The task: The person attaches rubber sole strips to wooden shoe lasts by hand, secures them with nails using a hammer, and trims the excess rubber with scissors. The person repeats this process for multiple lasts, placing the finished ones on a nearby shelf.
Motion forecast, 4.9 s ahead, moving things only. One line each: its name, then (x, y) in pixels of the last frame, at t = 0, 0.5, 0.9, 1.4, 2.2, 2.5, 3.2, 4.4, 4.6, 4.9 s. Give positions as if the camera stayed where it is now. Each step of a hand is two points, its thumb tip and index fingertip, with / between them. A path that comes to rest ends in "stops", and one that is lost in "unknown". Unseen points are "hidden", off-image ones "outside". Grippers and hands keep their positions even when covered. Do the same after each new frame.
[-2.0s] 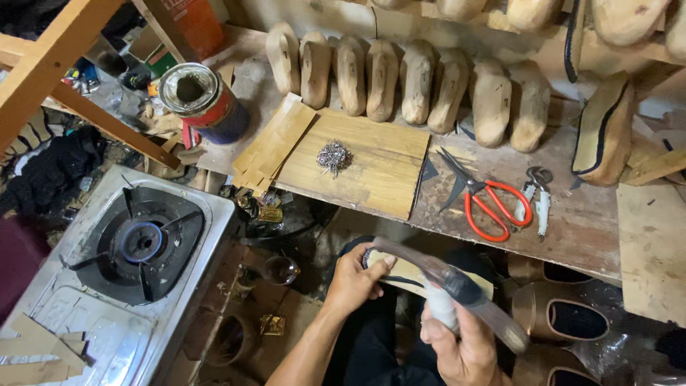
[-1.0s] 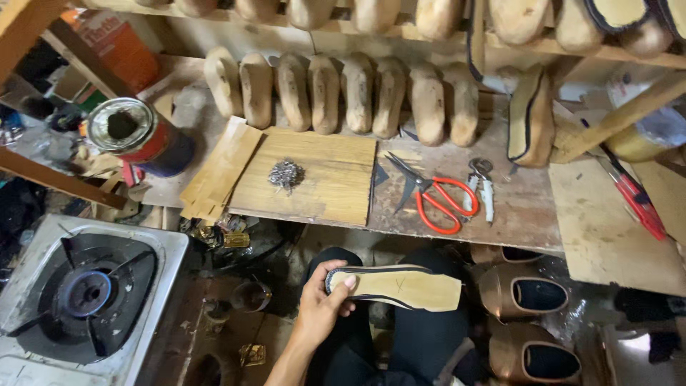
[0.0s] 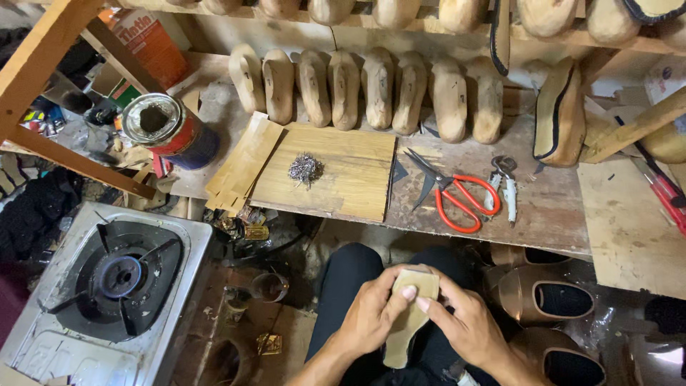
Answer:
hammer with white-wrapped handle: (463, 375) (463, 375) (463, 375) (463, 375) (463, 375) (463, 375) (463, 375) (474, 323) (445, 305) (560, 259)
wooden last with black-edged insole: (407, 316) (389, 302) (391, 291) (393, 290) (411, 315) (408, 316) (407, 314) (404, 317) stops
small metal nail: hidden hidden hidden (322, 157) (432, 263) (424, 275) (412, 278) (413, 279) hidden hidden
left hand: (413, 289)/(415, 273) (382, 257)/(388, 254) (384, 255)/(390, 254) (387, 253)/(392, 256) (424, 270)/(422, 253) (420, 275)/(420, 267) (412, 281)/(413, 278) (417, 294)/(409, 268) (416, 292)/(410, 264) (422, 300)/(411, 260)
right hand: (421, 302)/(417, 269) (354, 187)/(354, 179) (314, 175)/(312, 169) (323, 155)/(320, 154) (442, 259)/(436, 259) (434, 281)/(430, 280) (439, 323)/(445, 314) (464, 337)/(468, 315) (448, 329)/(450, 311) (546, 279)/(565, 243)

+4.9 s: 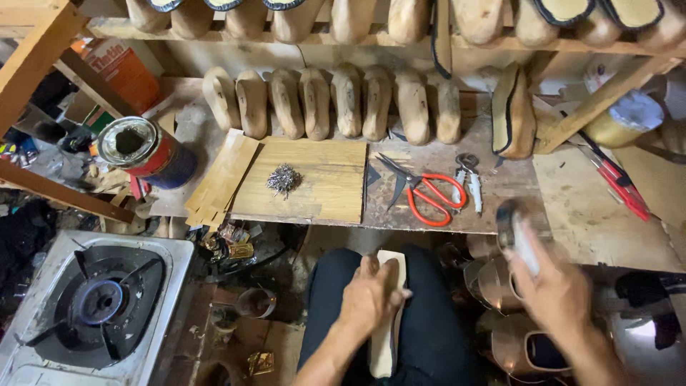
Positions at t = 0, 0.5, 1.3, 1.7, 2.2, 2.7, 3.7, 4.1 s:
hammer with white-wrapped handle: (520, 241) (569, 227) stops
red-handled scissors: (418, 187) (418, 187) (430, 265) (422, 288) (422, 297) (421, 287) (428, 283) (434, 251)
wooden last with black-edged insole: (386, 316) (372, 324) (360, 289) (377, 288) (371, 297) (376, 301) (370, 305) (382, 317)
left hand: (404, 297)/(390, 259) (374, 310)/(379, 266) (338, 236)/(344, 229) (352, 229)/(361, 222) (341, 242)/(350, 231) (354, 251)/(362, 243) (354, 260)/(362, 251) (376, 270)/(391, 254)
right hand: (513, 263)/(526, 228) (479, 221)/(477, 201) (413, 298)/(416, 286) (419, 308)/(429, 288) (416, 308)/(437, 306) (416, 301)/(437, 297) (416, 302)/(427, 293) (415, 270)/(414, 269)

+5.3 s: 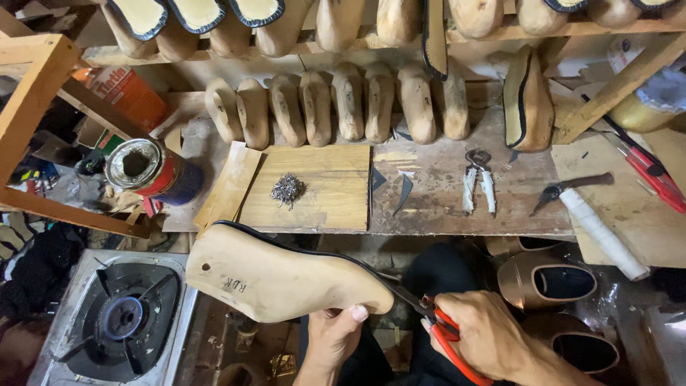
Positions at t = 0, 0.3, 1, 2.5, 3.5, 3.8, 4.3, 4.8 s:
red-handled scissors: (433, 315) (427, 312) (514, 228) (437, 249) (431, 204) (429, 191) stops
wooden last with black-edged insole: (287, 279) (296, 278) (437, 321) (362, 321) (434, 208) (500, 109) (496, 97) (489, 91)
left hand: (360, 310)/(355, 283) (362, 313)/(361, 288) (374, 335)/(373, 303) (384, 281)/(388, 271) (350, 209)/(350, 194) (382, 284)/(375, 276) (384, 290)/(382, 284) (383, 290)/(382, 285)
right hand: (428, 330)/(437, 318) (420, 326)/(440, 319) (502, 244)/(464, 239) (430, 272)/(452, 259) (479, 249)/(471, 228) (518, 143)/(515, 135) (511, 118)/(517, 110) (505, 123)/(504, 110)

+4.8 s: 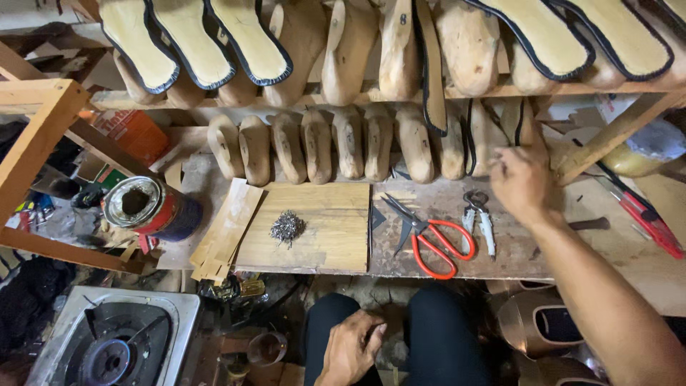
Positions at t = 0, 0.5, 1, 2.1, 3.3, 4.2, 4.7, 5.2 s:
wooden shoe last: (452, 145) (447, 159) (441, 152) (411, 311) (410, 334) (424, 331) (424, 328) (420, 324)
wooden shoe last: (378, 143) (378, 143) (378, 143) (378, 143) (378, 143) (385, 129) (384, 145) (385, 144)
wooden shoe last: (348, 142) (348, 142) (348, 142) (348, 142) (348, 142) (347, 142) (328, 148) (319, 152)
left hand: (382, 329)/(380, 323) (379, 328)/(378, 323) (386, 328)/(383, 323) (382, 323)/(403, 297) (394, 336)/(410, 318) (398, 337)/(415, 316) (397, 344)/(411, 313) (393, 341)/(410, 309)
right hand: (497, 163)/(496, 151) (442, 144)/(451, 142) (451, 139)/(458, 120) (407, 158)/(420, 147) (260, 174)/(272, 152) (352, 153)/(369, 158) (326, 153)/(331, 158) (386, 155)/(396, 130)

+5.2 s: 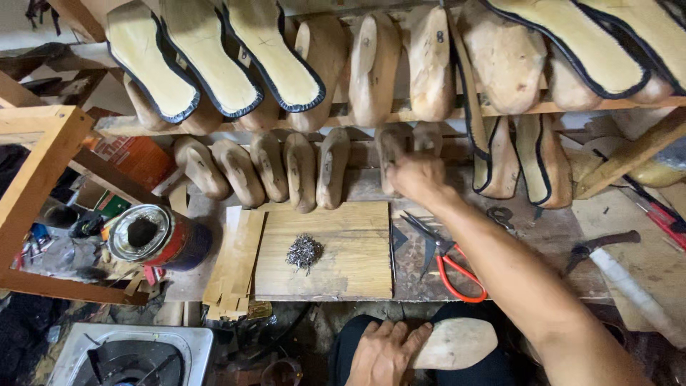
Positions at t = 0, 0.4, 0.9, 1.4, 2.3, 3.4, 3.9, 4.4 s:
wooden shoe last: (442, 343) (441, 343) (441, 339) (431, 336) (421, 339) (425, 340) (424, 342) (417, 344)
wooden shoe last: (428, 145) (428, 145) (396, 160) (391, 163) stops
wooden shoe last: (391, 155) (363, 169) stops
left hand: (412, 360)/(427, 325) (407, 361)/(425, 323) (408, 356)/(425, 320) (396, 361)/(411, 318) (388, 366)/(403, 321) stops
right hand: (393, 166)/(402, 141) (362, 178)/(360, 155) (395, 175)/(411, 184) (419, 241)/(437, 250) (439, 293)/(420, 286) (452, 307)/(459, 316) (450, 324)/(455, 332) (454, 334)/(450, 341)

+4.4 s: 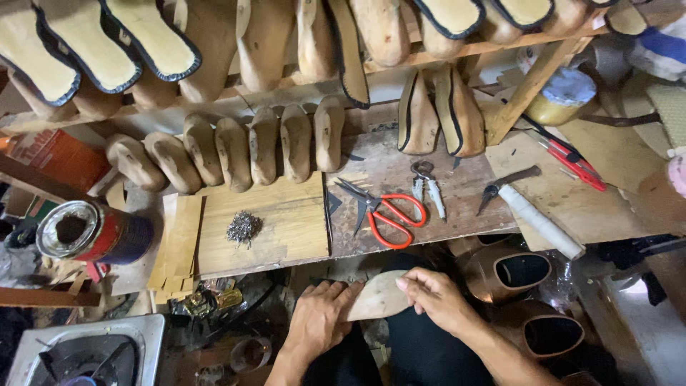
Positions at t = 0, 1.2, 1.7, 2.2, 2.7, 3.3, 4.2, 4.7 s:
tan insole with black edging: (349, 54) (349, 54) (349, 54) (349, 54) (514, 209) (401, 279) (373, 292) (361, 301)
wooden shoe last: (370, 298) (364, 310) (386, 302) (381, 294) (383, 294) (348, 298) (364, 302) (360, 290)
left hand: (347, 326)/(358, 282) (334, 323)/(349, 289) (354, 331)/(365, 287) (352, 324)/(361, 280) (352, 325)/(361, 280) (338, 323)/(322, 280) (336, 323)/(314, 279) (319, 313)/(313, 298)
right hand: (401, 284)/(400, 291) (462, 335)/(461, 325) (535, 298)/(537, 285) (375, 120)/(385, 65) (485, 215)/(521, 194) (388, 305)/(378, 286) (352, 315)/(347, 293) (409, 290)/(411, 255)

